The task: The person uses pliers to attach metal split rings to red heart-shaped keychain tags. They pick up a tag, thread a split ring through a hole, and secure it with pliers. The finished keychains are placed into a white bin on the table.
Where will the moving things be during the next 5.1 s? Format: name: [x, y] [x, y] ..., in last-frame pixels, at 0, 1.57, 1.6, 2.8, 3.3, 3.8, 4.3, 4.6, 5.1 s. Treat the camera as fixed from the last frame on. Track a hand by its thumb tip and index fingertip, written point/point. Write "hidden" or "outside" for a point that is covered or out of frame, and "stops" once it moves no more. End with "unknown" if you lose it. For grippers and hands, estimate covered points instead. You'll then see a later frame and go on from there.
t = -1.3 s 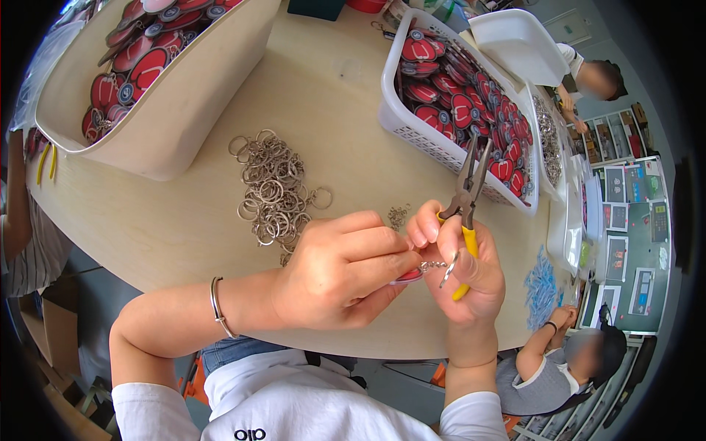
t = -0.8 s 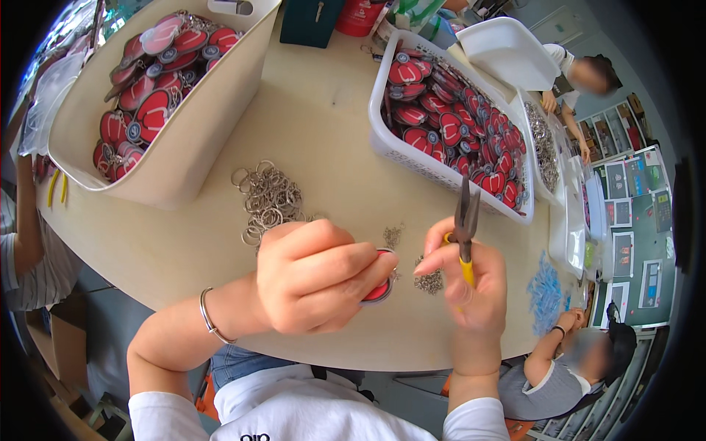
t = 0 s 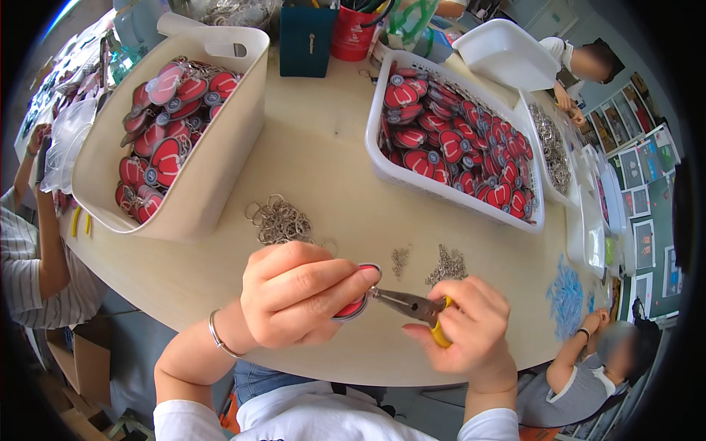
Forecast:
yellow-handled pliers: [420, 309] [409, 327] [409, 327] [404, 326] [522, 182] [544, 187] [416, 229] [405, 231] [408, 227]
red heart keychain tag: [355, 295] [348, 316] [347, 316] [343, 308] [176, 143] hidden hidden hidden hidden
red heart keychain tag: hidden hidden hidden hidden hidden [505, 198] [348, 241] [342, 246] [354, 253]
left hand: [335, 296]/[368, 277] [330, 305]/[365, 306] [330, 305]/[365, 307] [331, 306]/[360, 299] [204, 137]/[211, 119] [237, 90]/[238, 25] [362, 237]/[359, 233] [355, 254]/[353, 239] [357, 265]/[358, 248]
right hand: [407, 327]/[443, 328] [390, 344]/[433, 340] [390, 344]/[433, 340] [395, 343]/[428, 340] [484, 205]/[504, 200] [506, 193]/[513, 196] [421, 244]/[424, 238] [416, 246]/[417, 241] [412, 250]/[421, 241]

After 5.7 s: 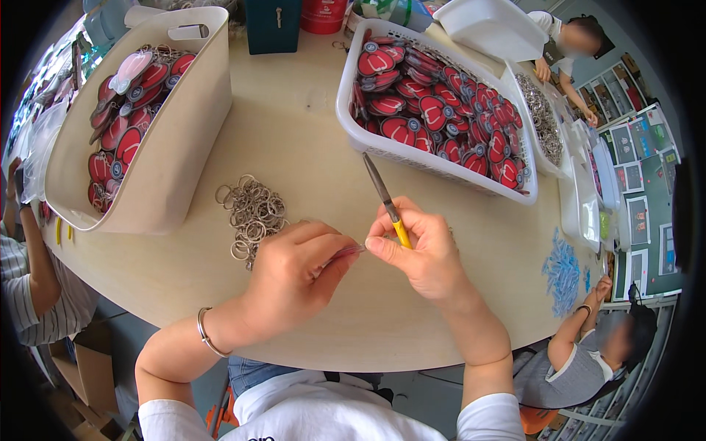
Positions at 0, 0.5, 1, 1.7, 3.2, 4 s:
yellow-handled pliers: [390, 207] [392, 216] [303, 259] [425, 210] [461, 224] [431, 266]
red heart keychain tag: [340, 256] [343, 252] [227, 163] [333, 245] [369, 274] [349, 272]
metal split ring with chain: hidden hidden [292, 303] [394, 246] [396, 269] hidden
left hand: [350, 258]/[348, 249] [339, 252]/[344, 242] [237, 161]/[230, 153] [331, 244]/[335, 235] [359, 278]/[364, 265] [321, 277]/[335, 265]
right hand: [366, 242]/[370, 241] [360, 249]/[370, 243] [310, 290]/[320, 277] [389, 251]/[404, 240] [393, 278]/[411, 263] [388, 314]/[429, 289]

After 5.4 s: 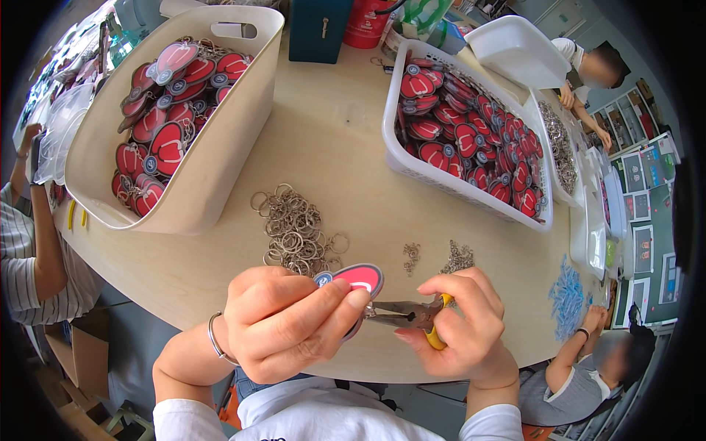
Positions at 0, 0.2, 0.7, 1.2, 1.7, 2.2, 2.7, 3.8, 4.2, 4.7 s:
yellow-handled pliers: [419, 315] [418, 315] [419, 323] [524, 173] [516, 164] [440, 259] [413, 221] [423, 235] [431, 229] [421, 234]
red heart keychain tag: [353, 292] [354, 294] [355, 292] [202, 180] [155, 64] [157, 115] stops
red heart keychain tag: hidden hidden hidden hidden hidden [424, 240] [355, 216] [373, 250] [373, 250] [379, 264]
left hand: [336, 300]/[360, 296] [330, 308]/[359, 296] [328, 303]/[360, 302] [249, 162]/[244, 143] [152, 43]/[142, 31] [409, 219]/[422, 250] [348, 204]/[356, 206] [373, 255]/[371, 248] [375, 256]/[375, 247] [382, 271]/[386, 263]
right hand: [397, 330]/[439, 327] [394, 331]/[438, 328] [403, 332]/[442, 334] [490, 201]/[502, 189] [495, 193]/[510, 179] [426, 262]/[451, 257] [416, 245]/[422, 238] [422, 267]/[433, 261] [424, 265]/[429, 262] [407, 269]/[410, 265]

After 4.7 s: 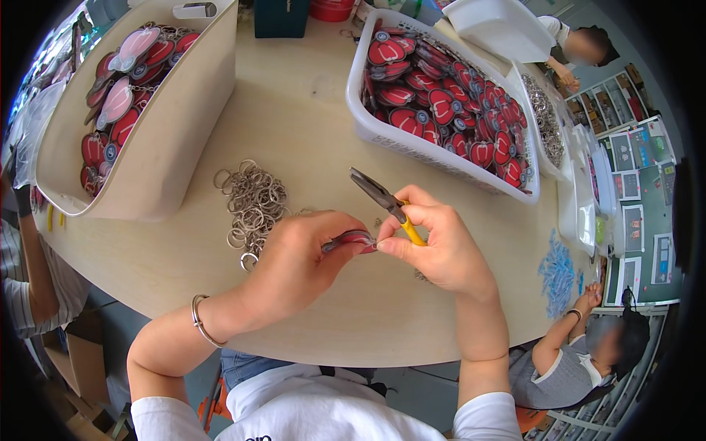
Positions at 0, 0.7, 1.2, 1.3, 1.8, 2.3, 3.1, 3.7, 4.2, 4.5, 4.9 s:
yellow-handled pliers: [394, 206] [384, 214] [393, 210] [397, 208] [398, 207] [403, 211] [349, 215] [500, 204] [483, 209] [491, 208] [500, 210]
red heart keychain tag: [350, 240] [351, 248] [354, 243] [354, 242] [357, 249] [342, 238] [267, 178] [360, 254] [367, 266] [366, 268] [361, 272]
metal split ring with chain: hidden hidden hidden hidden hidden hidden [289, 277] [424, 246] [408, 254] [415, 251] [423, 254]
left hand: [353, 248]/[358, 239] [359, 258]/[353, 245] [360, 254]/[349, 245] [361, 253]/[348, 244] [355, 252]/[352, 245] [348, 237]/[347, 227] [286, 175]/[280, 161] [358, 257]/[363, 246] [364, 265]/[368, 254] stops
right hand: [380, 244]/[384, 240] [377, 255]/[386, 247] [376, 246]/[385, 239] [376, 244]/[385, 237] [375, 241]/[383, 234] [363, 237]/[375, 231] [332, 255]/[341, 243] [429, 251]/[437, 236] [410, 259]/[421, 244] [420, 257]/[430, 240] [429, 260]/[438, 241]

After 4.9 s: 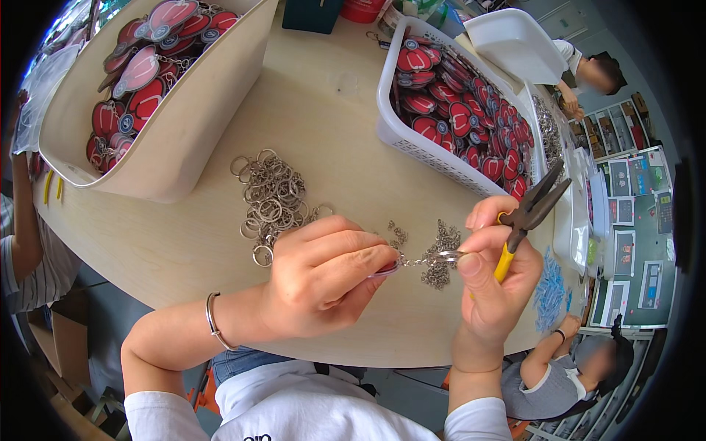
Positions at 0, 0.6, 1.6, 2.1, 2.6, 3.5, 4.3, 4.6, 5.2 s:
yellow-handled pliers: [520, 223] [450, 269] [410, 287] [411, 288] [411, 293] [415, 273] [415, 253] [527, 160] [455, 210]
red heart keychain tag: [382, 271] [364, 262] [340, 266] [345, 279] [330, 268] [333, 259] [320, 224] [119, 14] [141, 56]
left hand: [379, 264]/[390, 254] [333, 261]/[368, 245] [330, 263]/[348, 255] [331, 276]/[355, 264] [321, 265]/[347, 262] [317, 252]/[345, 241] [296, 213]/[319, 197] [127, 9]/[121, 7] [420, 255]/[411, 182]
right hand: [454, 263]/[460, 247] [407, 296]/[450, 292] [399, 302]/[421, 303] [415, 293]/[416, 270] [412, 303]/[418, 289] [420, 277]/[423, 250] [420, 268]/[443, 265] [502, 176]/[518, 177] [418, 230]/[424, 218]

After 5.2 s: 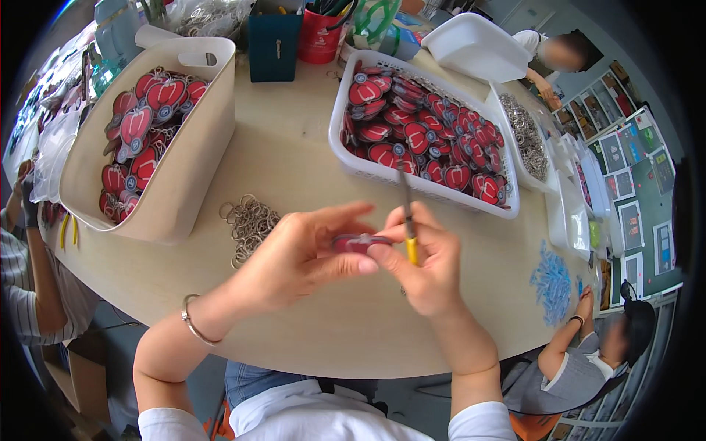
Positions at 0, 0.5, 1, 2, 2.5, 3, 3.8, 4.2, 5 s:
yellow-handled pliers: [409, 223] [339, 246] [337, 244] [376, 228] [369, 230] [371, 232] [329, 246] [420, 224] [427, 221]
red heart keychain tag: [362, 243] [265, 198] [270, 197] [325, 255] [334, 262] [332, 259] [263, 214] [330, 261] [348, 277]
metal split ring with chain: hidden [286, 297] [286, 297] hidden hidden hidden [290, 297] [376, 257] [377, 257]
left hand: [371, 266]/[365, 205] [274, 187]/[270, 184] [282, 199]/[273, 187] [331, 265]/[333, 254] [332, 270]/[333, 262] [323, 266]/[328, 254] [280, 217]/[278, 204] [329, 267]/[336, 254] [343, 281]/[349, 270]
right hand: [376, 245]/[383, 234] [342, 276]/[349, 268] [335, 274]/[345, 265] [350, 259]/[359, 253] [350, 264]/[358, 258] [347, 262]/[356, 252] [323, 280]/[333, 268] [368, 263]/[379, 255] [372, 265]/[385, 258]

